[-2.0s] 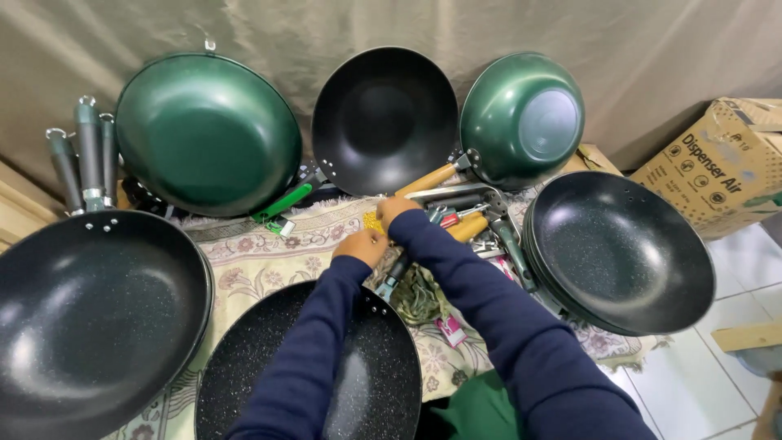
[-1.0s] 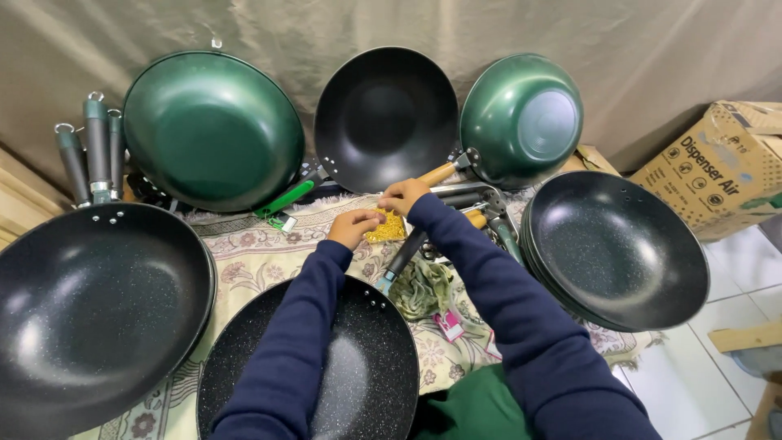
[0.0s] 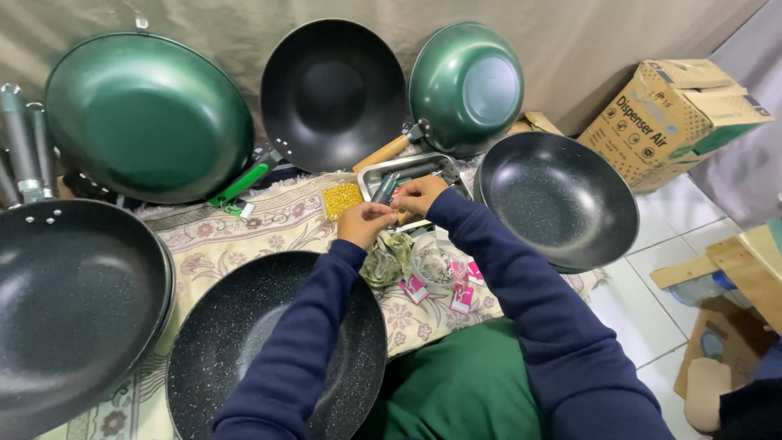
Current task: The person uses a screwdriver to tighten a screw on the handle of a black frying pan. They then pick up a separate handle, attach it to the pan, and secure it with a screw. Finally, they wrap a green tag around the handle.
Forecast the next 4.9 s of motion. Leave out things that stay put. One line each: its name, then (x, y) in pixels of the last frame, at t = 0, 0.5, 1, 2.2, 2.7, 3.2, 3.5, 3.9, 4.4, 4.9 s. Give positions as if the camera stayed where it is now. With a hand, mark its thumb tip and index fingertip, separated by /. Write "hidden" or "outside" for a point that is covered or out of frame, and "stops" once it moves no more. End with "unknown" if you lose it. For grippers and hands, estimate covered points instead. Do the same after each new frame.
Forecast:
green tag with white label: hidden hidden hidden (376, 194) (354, 211) (351, 213) (353, 213) (355, 213) (352, 210) (361, 217)
left hand: (398, 220)/(391, 211) (413, 219)/(411, 220) (418, 224)/(416, 226) (370, 204)/(371, 203) (356, 213)/(354, 217) (356, 216)/(351, 223) (356, 215)/(350, 223) (358, 220)/(354, 216) (352, 220)/(350, 215) (353, 228)/(345, 205)
right hand: (396, 205)/(398, 206) (419, 209)/(422, 213) (444, 203)/(451, 213) (388, 195)/(390, 193) (359, 221)/(361, 211) (356, 227)/(359, 215) (359, 217)/(362, 210) (369, 212)/(371, 205) (363, 215)/(360, 207) (361, 211)/(360, 202)

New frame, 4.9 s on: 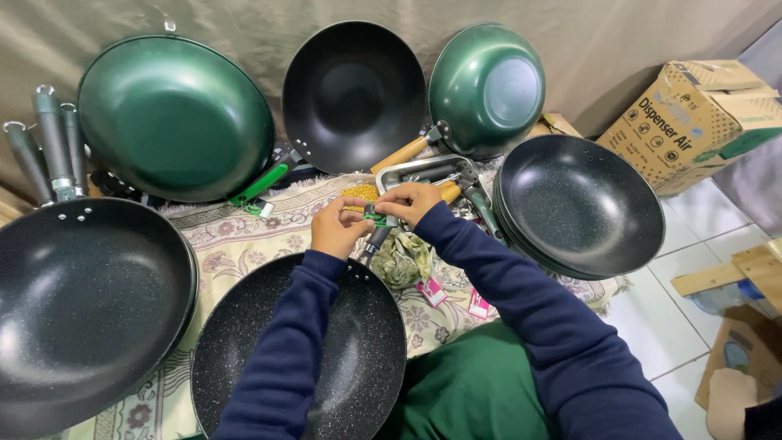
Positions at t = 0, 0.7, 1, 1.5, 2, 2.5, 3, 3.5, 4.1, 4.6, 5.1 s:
left hand: (369, 227)/(361, 204) (372, 225)/(365, 198) (373, 226)/(365, 198) (374, 226)/(366, 196) (372, 223)/(370, 191) (371, 208)/(364, 188) (377, 209)/(368, 202) (378, 209)/(373, 207) (370, 209)/(366, 211) (360, 202)/(357, 201) (366, 201)/(361, 202)
right hand: (378, 210)/(377, 201) (378, 210)/(377, 201) (378, 210)/(377, 202) (377, 212)/(377, 204) (380, 212)/(381, 212) (381, 203)/(379, 195) (385, 204)/(383, 197) (387, 203)/(385, 199) (386, 208)/(386, 203) (394, 211)/(391, 204) (405, 206)/(402, 197)

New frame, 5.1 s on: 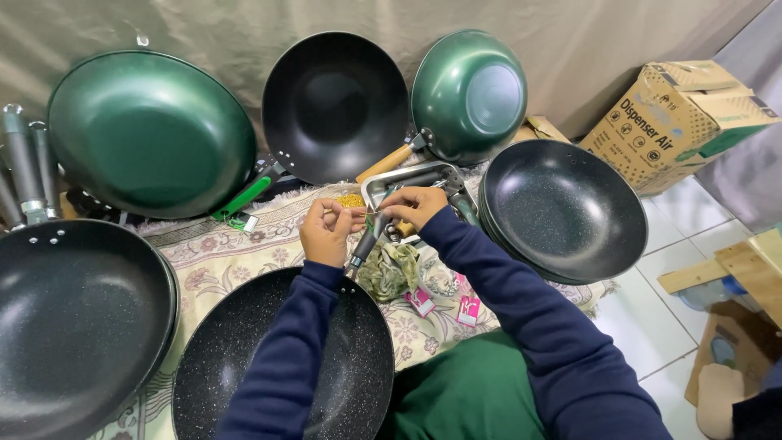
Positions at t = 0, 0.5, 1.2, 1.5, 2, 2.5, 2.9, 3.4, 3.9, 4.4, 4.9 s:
green tag with white label: (373, 221) (393, 229) (395, 231) (407, 210) (405, 218) (407, 207) (404, 204) (405, 205) (398, 195) (398, 188) (397, 186)
left hand: (347, 209)/(342, 209) (384, 210)/(382, 211) (386, 202)/(386, 204) (395, 194)/(390, 196) (396, 193)/(395, 188) (399, 190)/(401, 189) (398, 187)/(399, 185) (399, 185)/(398, 186) (393, 181)/(390, 182) (398, 180)/(394, 176) (397, 180)/(386, 169)
right hand: (387, 211)/(384, 203) (397, 217)/(394, 202) (393, 209)/(393, 204) (415, 201)/(415, 197) (406, 195)/(409, 192) (405, 193)/(405, 191) (402, 191)/(403, 189) (401, 194)/(402, 190) (406, 189)/(408, 183) (402, 183)/(407, 167) (401, 183)/(404, 172)

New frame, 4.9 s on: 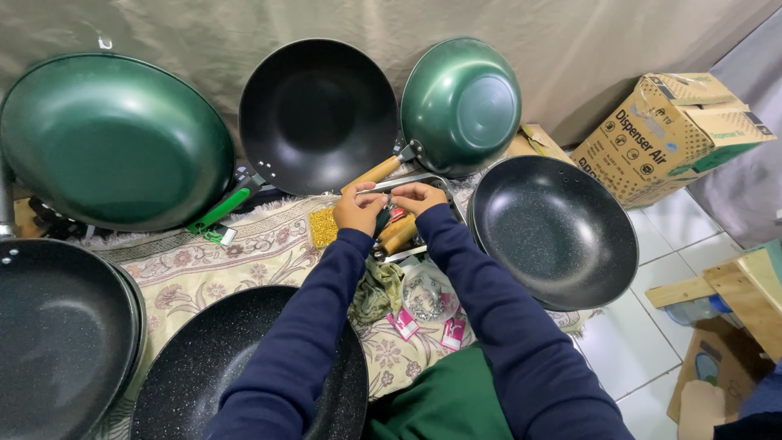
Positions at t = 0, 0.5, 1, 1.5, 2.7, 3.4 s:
green tag with white label: (387, 205) (385, 201) (385, 201) (383, 208) (371, 212) (384, 213)
right hand: (392, 202)/(395, 190) (391, 208)/(388, 188) (392, 211)/(386, 190) (388, 210)/(389, 204) stops

